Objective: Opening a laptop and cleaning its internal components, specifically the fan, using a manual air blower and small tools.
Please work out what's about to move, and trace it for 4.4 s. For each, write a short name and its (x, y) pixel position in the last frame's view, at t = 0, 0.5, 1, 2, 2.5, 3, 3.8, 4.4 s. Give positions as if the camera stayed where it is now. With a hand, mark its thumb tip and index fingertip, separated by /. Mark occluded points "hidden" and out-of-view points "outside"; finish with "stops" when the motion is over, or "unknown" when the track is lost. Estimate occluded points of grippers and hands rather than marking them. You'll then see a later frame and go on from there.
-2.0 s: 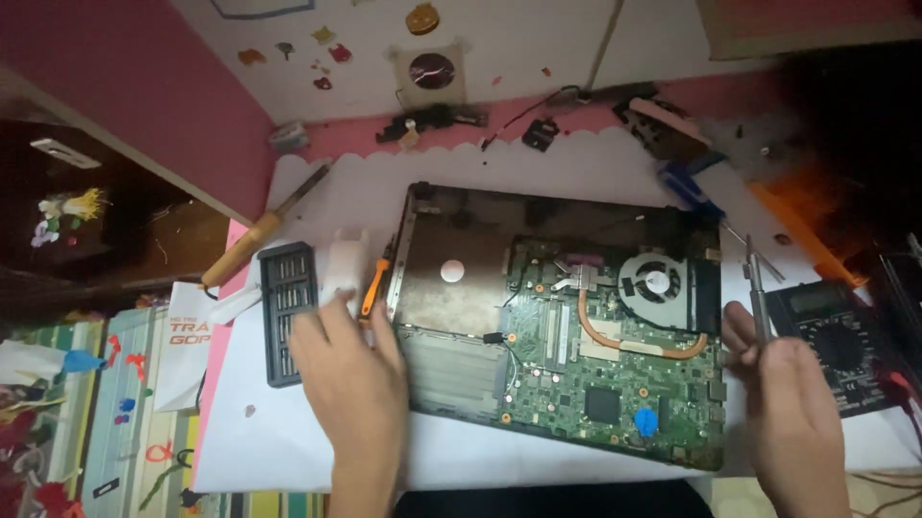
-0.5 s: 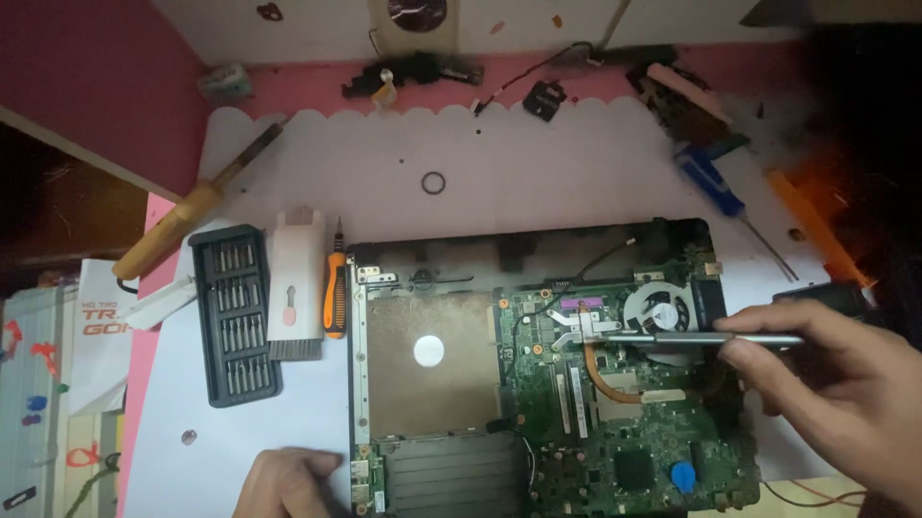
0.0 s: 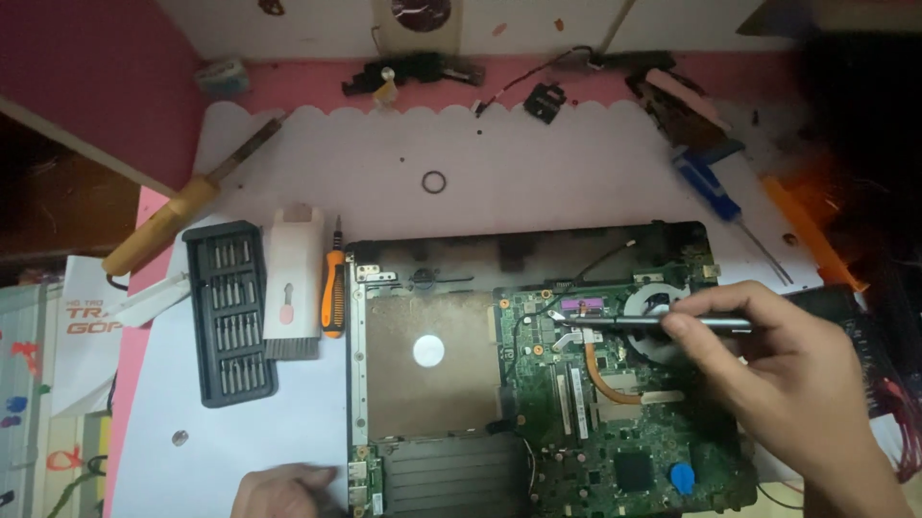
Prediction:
silver precision screwdriver: (660, 324) (651, 315) (711, 352) (610, 416) (592, 416) (631, 401) (679, 397) (677, 350)
thin black antenna cable: (530, 314) (530, 314) (514, 337) (523, 348) (517, 347) (520, 345) (522, 240) (518, 224)
left hand: (333, 488)/(332, 484) (318, 483)/(355, 485) (555, 459)/(514, 471) (494, 463)/(494, 450) (505, 459)/(502, 456) (490, 433)/(486, 457) (420, 295)/(411, 314) (453, 357)/(413, 312)
right hand: (679, 325)/(682, 322) (662, 322)/(669, 311) (697, 361)/(704, 339) (630, 423)/(620, 416) (612, 397)/(598, 413) (663, 386)/(649, 390) (713, 388)/(700, 397) (696, 348)/(685, 335)

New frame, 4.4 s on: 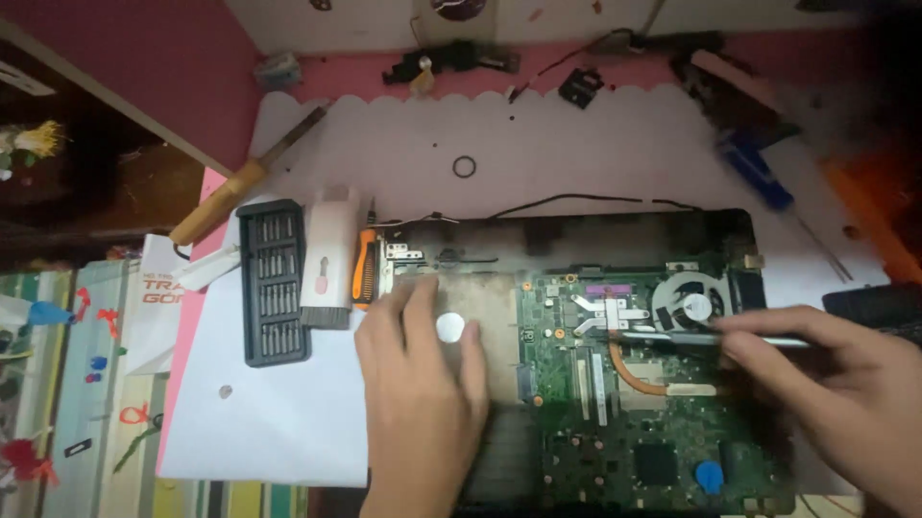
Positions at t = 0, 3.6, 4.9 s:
silver precision screwdriver: (706, 340) (631, 296) (649, 315)
right hand: (726, 338)/(716, 326) (611, 281)/(685, 261) (605, 298)/(667, 264)

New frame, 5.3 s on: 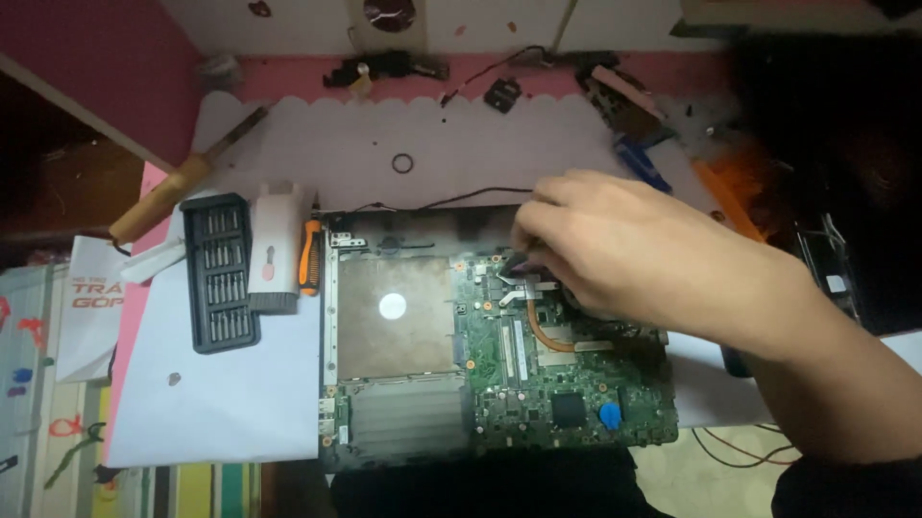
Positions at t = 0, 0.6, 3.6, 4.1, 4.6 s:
silver precision screwdriver: (521, 260) (519, 279) (543, 271) (534, 264) (524, 270)
right hand: (538, 253)/(534, 253) (528, 269)/(513, 223) (533, 282)/(532, 250) (551, 276)/(519, 241) (536, 273)/(523, 229)

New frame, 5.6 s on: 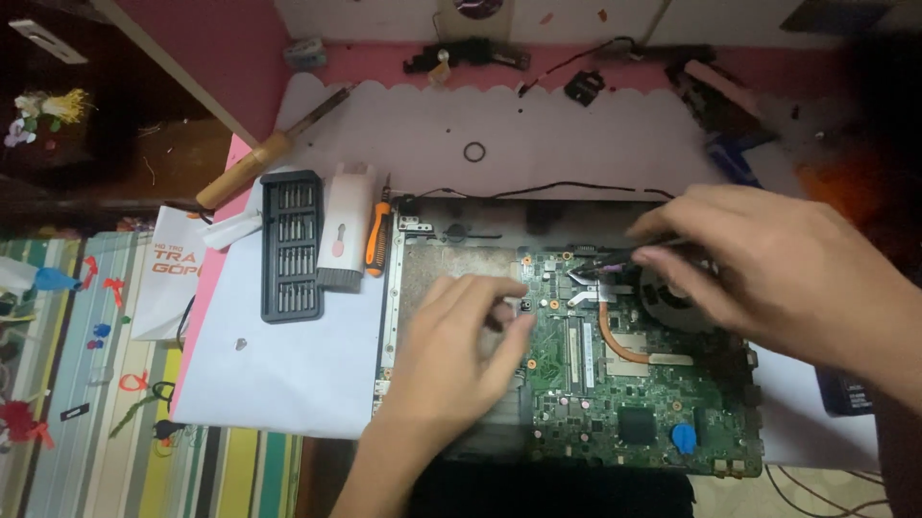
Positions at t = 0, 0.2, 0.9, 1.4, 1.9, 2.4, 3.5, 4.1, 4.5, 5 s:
silver precision screwdriver: (628, 258) (638, 257) (698, 270) (657, 291) (609, 299) hidden (622, 286) (616, 288) (623, 277) (625, 283)
small screw with brass insert: hidden hidden hidden hidden (417, 357) (364, 386) (390, 375) hidden hidden hidden
left hand: (529, 324)/(529, 300) (569, 293)/(561, 268) (539, 270)/(526, 280) (421, 319)/(445, 342) (360, 296)/(447, 301) (268, 347)/(367, 330) (339, 330)/(401, 338) (567, 353)/(559, 375) (575, 322)/(567, 298) (574, 318)/(566, 313)
right hand: (647, 281)/(637, 234) (654, 281)/(633, 242) (703, 287)/(696, 264) (679, 287)/(676, 282) (619, 315)/(634, 298) (615, 303)/(579, 269) (615, 315)/(637, 266) (622, 294)/(624, 260) (654, 295)/(628, 256) (633, 300)/(640, 270)

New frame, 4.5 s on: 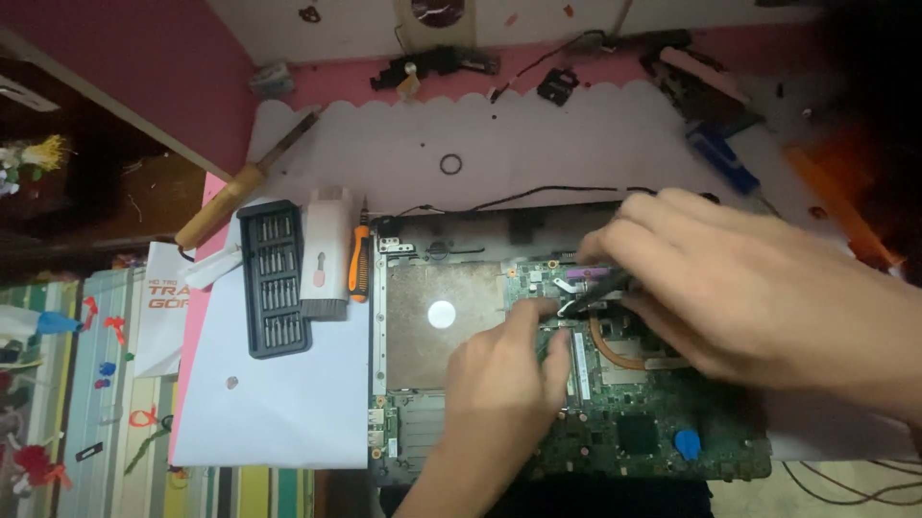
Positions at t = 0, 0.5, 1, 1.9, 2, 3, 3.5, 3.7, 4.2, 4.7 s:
silver precision screwdriver: (602, 289) (604, 296) (689, 288) (677, 358) (684, 360) hidden hidden hidden hidden hidden
small screw with brass insert: hidden hidden hidden hidden hidden (727, 385) (704, 391) (706, 394) (683, 388) (689, 406)
left hand: (561, 335)/(552, 309) (562, 329)/(553, 324) (550, 331)/(546, 326) (631, 354)/(631, 355) (639, 366)/(641, 363) (706, 392)/(721, 380) (689, 406)/(689, 391) (693, 402)/(688, 397) (659, 409)/(661, 410) (672, 420)/(658, 412)
right hand: (635, 306)/(605, 268) (613, 314)/(618, 281) (745, 293)/(718, 272) (681, 352)/(697, 326) (694, 348)/(700, 336) (744, 378)/(719, 397) (728, 404)/(704, 398) (721, 403)/(706, 398) (704, 399)/(686, 402) (718, 413)/(689, 422)

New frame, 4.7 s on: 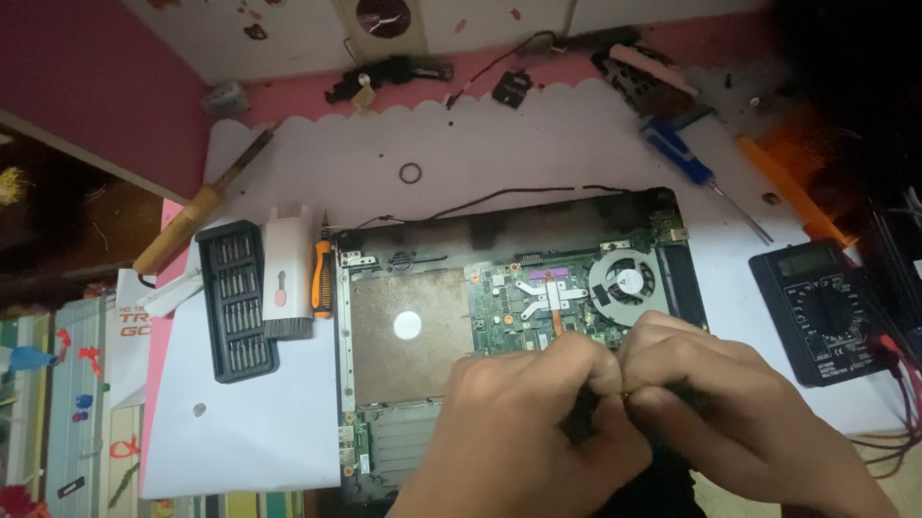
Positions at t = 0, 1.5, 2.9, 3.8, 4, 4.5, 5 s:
small screw with brass insert: (625, 394) (624, 399) (636, 406) (637, 402) (638, 394) (650, 384) (614, 387)
left hand: (610, 410)/(595, 403) (600, 412)/(583, 427) (617, 422)/(607, 428) (601, 410)/(594, 429) (598, 408)/(586, 429) (611, 411)/(617, 404) (596, 413)/(596, 402)
right hand: (649, 399)/(628, 410) (639, 401)/(629, 415) (653, 396)/(633, 420) (630, 415)/(642, 410) (653, 387)/(654, 403) (656, 380)/(656, 393) (627, 393)/(611, 391)

